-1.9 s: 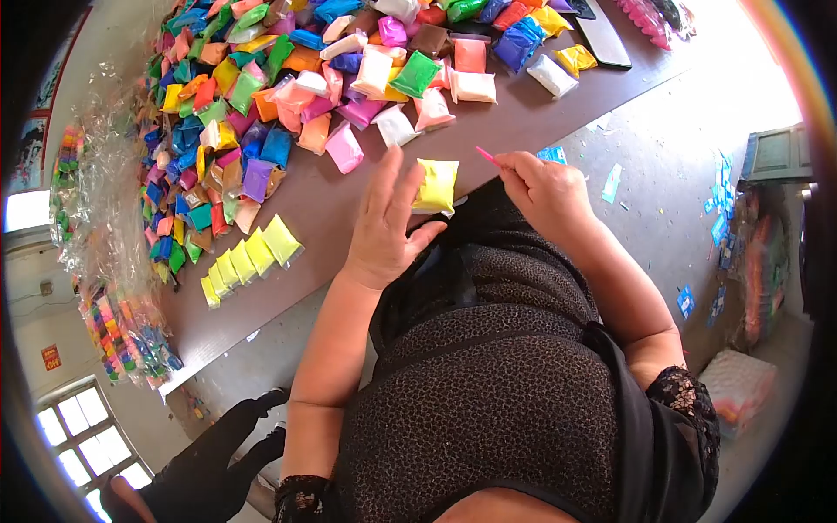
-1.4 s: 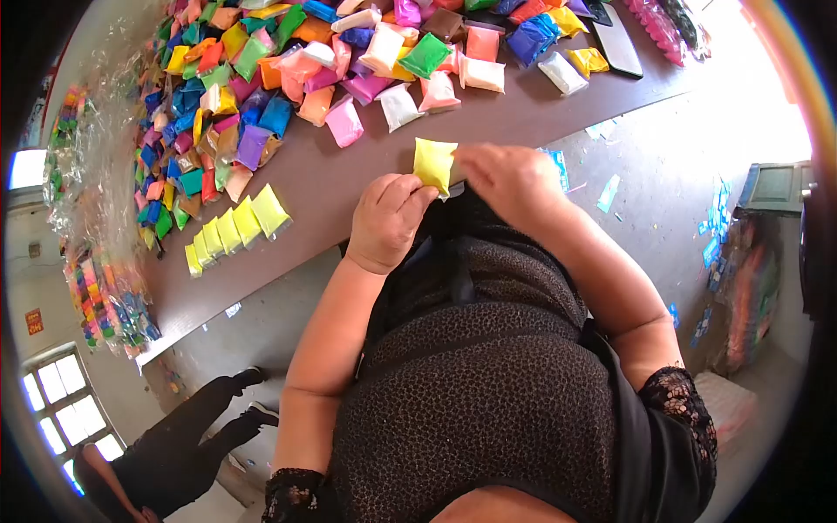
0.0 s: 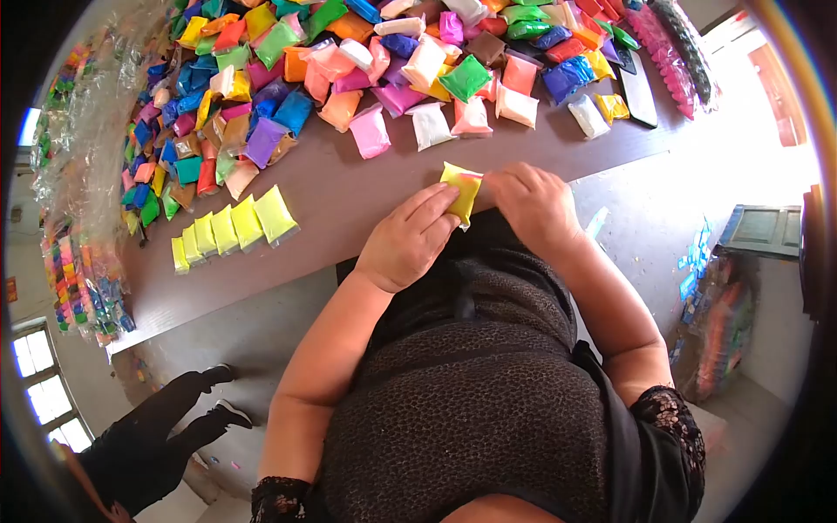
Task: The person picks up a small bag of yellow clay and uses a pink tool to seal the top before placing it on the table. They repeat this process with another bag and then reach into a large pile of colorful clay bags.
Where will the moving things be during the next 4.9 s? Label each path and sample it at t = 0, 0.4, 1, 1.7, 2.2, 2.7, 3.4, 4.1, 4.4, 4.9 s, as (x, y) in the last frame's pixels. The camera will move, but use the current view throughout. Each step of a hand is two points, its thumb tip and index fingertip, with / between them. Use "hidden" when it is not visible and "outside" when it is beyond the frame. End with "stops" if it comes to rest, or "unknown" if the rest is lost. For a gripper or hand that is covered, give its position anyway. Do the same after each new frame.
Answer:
yellow clay bag: (460, 192) (460, 191) (461, 192) (461, 192) (369, 212) (374, 221) (433, 232) (416, 219) (423, 212) (422, 213)
pink plastic tool: (473, 175) (473, 175) (472, 178) (472, 168) (432, 210) (459, 243) (481, 192) (496, 196) (480, 210) (452, 150)
left hand: (451, 224)/(452, 216) (450, 225)/(451, 217) (450, 225)/(452, 217) (450, 224)/(453, 217) (342, 244)/(336, 236) (332, 222)/(337, 217) (398, 224)/(404, 209) (375, 202)/(383, 202) (385, 203)/(391, 201) (396, 215)/(384, 196)
right hand: (500, 196)/(492, 182) (497, 193)/(489, 180) (497, 190)/(490, 180) (496, 182)/(494, 173) (459, 205)/(456, 196) (481, 246)/(478, 231) (465, 215)/(461, 217) (486, 209)/(470, 214) (456, 231)/(452, 222) (449, 168)/(460, 167)

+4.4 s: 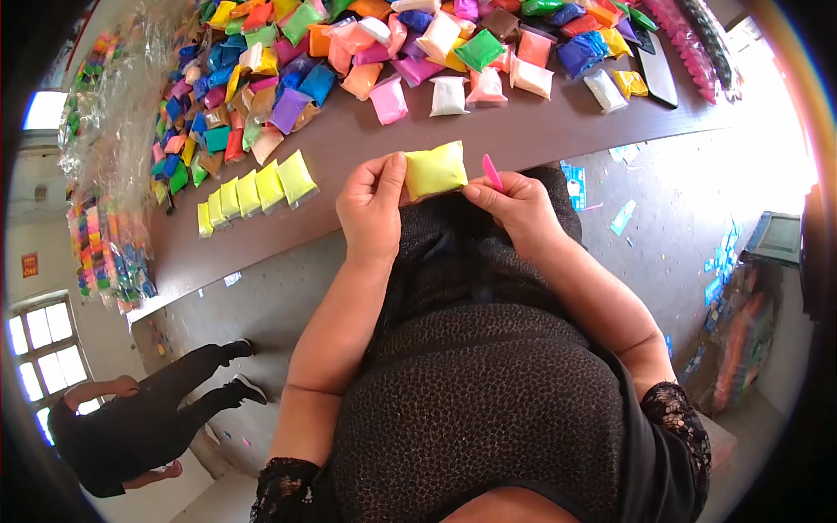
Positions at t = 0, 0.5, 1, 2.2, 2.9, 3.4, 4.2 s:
yellow clay bag: (434, 171) (435, 175) (424, 178) (436, 158) (438, 160) (472, 177) (457, 219)
pink plastic tool: (492, 173) (465, 115) (481, 117) (453, 136) (472, 120) (498, 165) (484, 190)
left hand: (396, 158)/(403, 159) (410, 176)/(400, 158) (334, 167)/(246, 109) (442, 196)/(445, 171) (442, 193)/(445, 175) (468, 219)/(477, 209) (454, 225)/(453, 196)
right hand: (467, 191)/(465, 185) (461, 131)/(474, 132) (469, 129)/(472, 122) (472, 142)/(472, 137) (484, 139)/(485, 137) (486, 175)/(477, 179) (469, 213)/(461, 208)

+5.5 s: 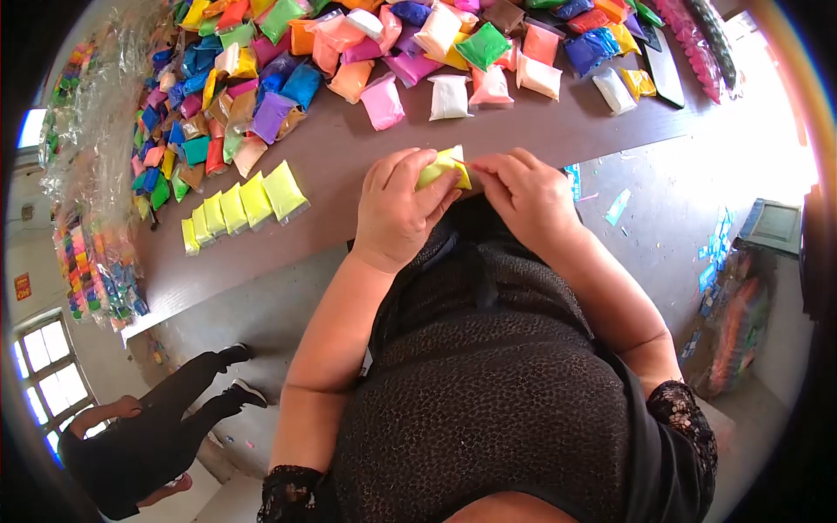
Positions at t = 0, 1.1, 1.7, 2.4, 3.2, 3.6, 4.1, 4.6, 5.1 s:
yellow clay bag: (445, 170) (444, 169) (444, 166) (445, 166) (480, 216) (486, 226) (462, 191) (457, 181) (461, 173)
pink plastic tool: (464, 165) (457, 172) (466, 166) (480, 160) (516, 174) (523, 167) (499, 197) (499, 184) (490, 181)
left hand: (449, 192)/(454, 173) (447, 192)/(452, 172) (451, 195)/(455, 174) (449, 194)/(449, 174) (480, 205)/(484, 189) (439, 184)/(474, 188) (458, 218)/(476, 225) (455, 207)/(472, 219) (467, 214)/(468, 172)
right hand: (487, 177)/(485, 165) (482, 181)/(484, 177) (488, 184)/(492, 177) (497, 176)/(509, 176) (504, 195)/(494, 191) (511, 187)/(504, 194) (493, 214)/(488, 223) (489, 206)/(487, 212) (476, 197)/(480, 208)

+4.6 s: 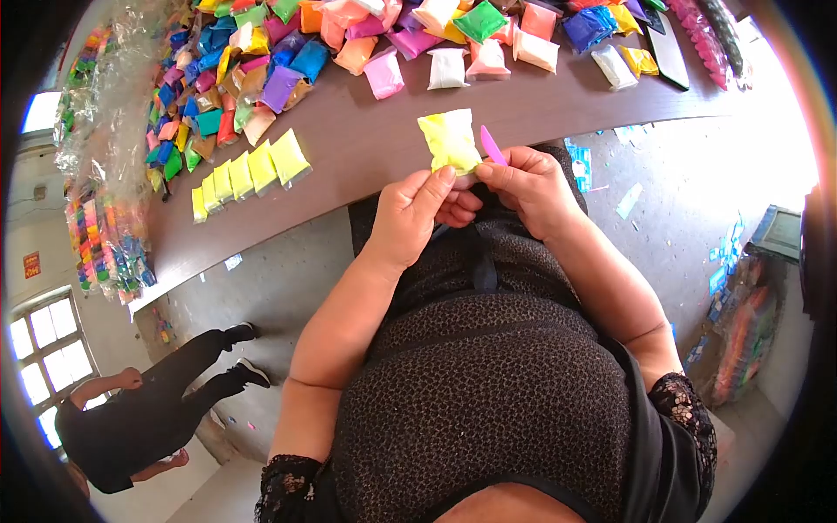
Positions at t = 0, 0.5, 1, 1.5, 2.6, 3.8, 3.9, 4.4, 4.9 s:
yellow clay bag: (450, 143) (456, 138) (456, 136) (451, 143) (434, 173) (405, 143) (383, 138) (358, 123) (350, 118)
pink plastic tool: (492, 146) (486, 147) (485, 148) (488, 146) (468, 180) (448, 139) (430, 139) (423, 106) (387, 97)
left hand: (446, 165)/(466, 182) (461, 179)/(462, 136) (469, 183)/(468, 131) (431, 144)/(406, 106) (443, 183)/(456, 179) (365, 136)/(400, 113) (383, 146)/(406, 123) (338, 113)/(359, 99) (330, 115)/(344, 98)
right hand: (481, 167)/(480, 175) (472, 162)/(477, 175) (472, 162)/(473, 174) (475, 161)/(475, 171) (460, 194)/(462, 200) (440, 159)/(447, 170) (427, 158)/(434, 170) (419, 113)/(420, 131) (384, 115)/(388, 123)

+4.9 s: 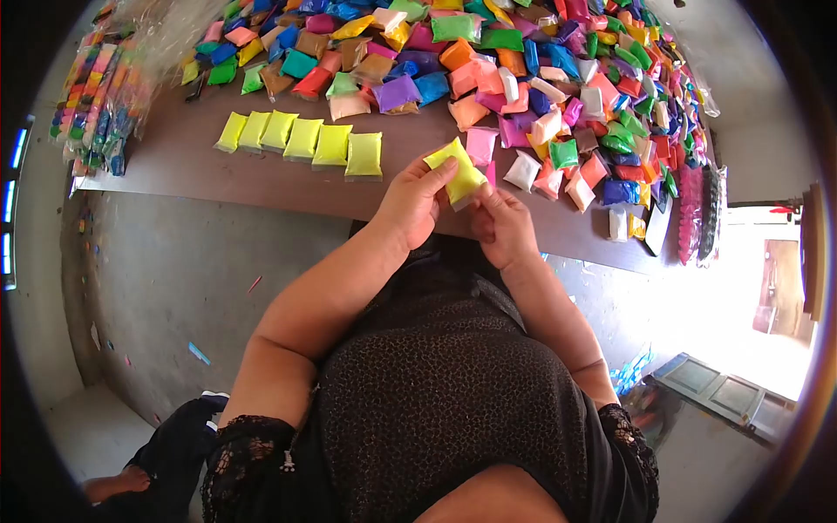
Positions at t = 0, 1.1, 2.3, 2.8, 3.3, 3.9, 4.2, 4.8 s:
yellow clay bag: (456, 171) (401, 170) hidden (400, 142) stops
pink plastic tool: (490, 175) (443, 177) (522, 187) (510, 192) (433, 190) (434, 186) stops
left hand: (451, 162)/(460, 152) (411, 175)/(410, 154) (451, 197)/(449, 154) (407, 162)/(398, 120) (392, 160)/(383, 120) (648, 112)/(657, 81) (643, 147)/(649, 118) (610, 31)/(622, 24)
right hand: (481, 186)/(477, 192) (430, 187)/(431, 199) (513, 195)/(512, 192) (506, 201)/(507, 200) (443, 196)/(444, 191) (441, 194)/(430, 172) (472, 169)/(464, 143) (446, 191)/(444, 186)

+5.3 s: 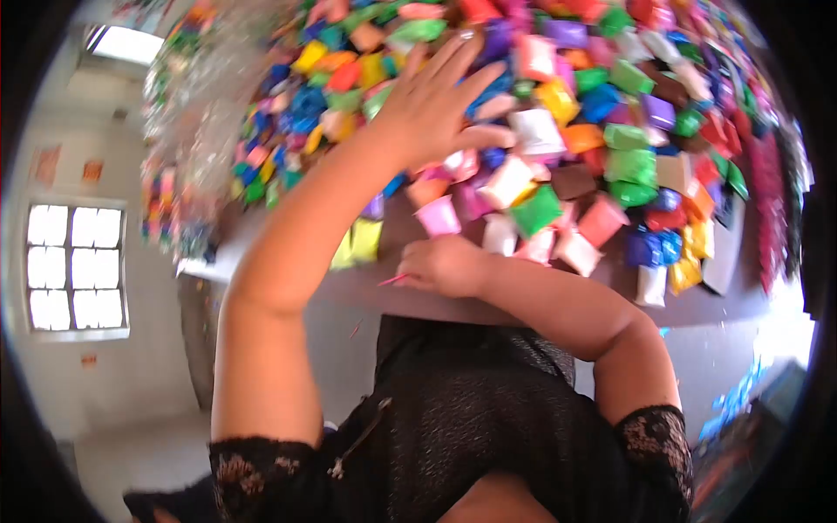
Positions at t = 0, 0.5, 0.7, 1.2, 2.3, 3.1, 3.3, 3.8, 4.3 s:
light green clay bag: (343, 101) (343, 101) (343, 101) (343, 101) (343, 101) (343, 101) (343, 101) (333, 98) (329, 113)
left hand: (500, 139)/(500, 68) (498, 120)/(507, 69) (548, 120)/(565, 87) (457, 185)/(476, 134) (511, 34)/outside (408, 112)/(370, 84) (435, 130)/(416, 96) (341, 107)/(328, 108) (319, 105)/(328, 98)

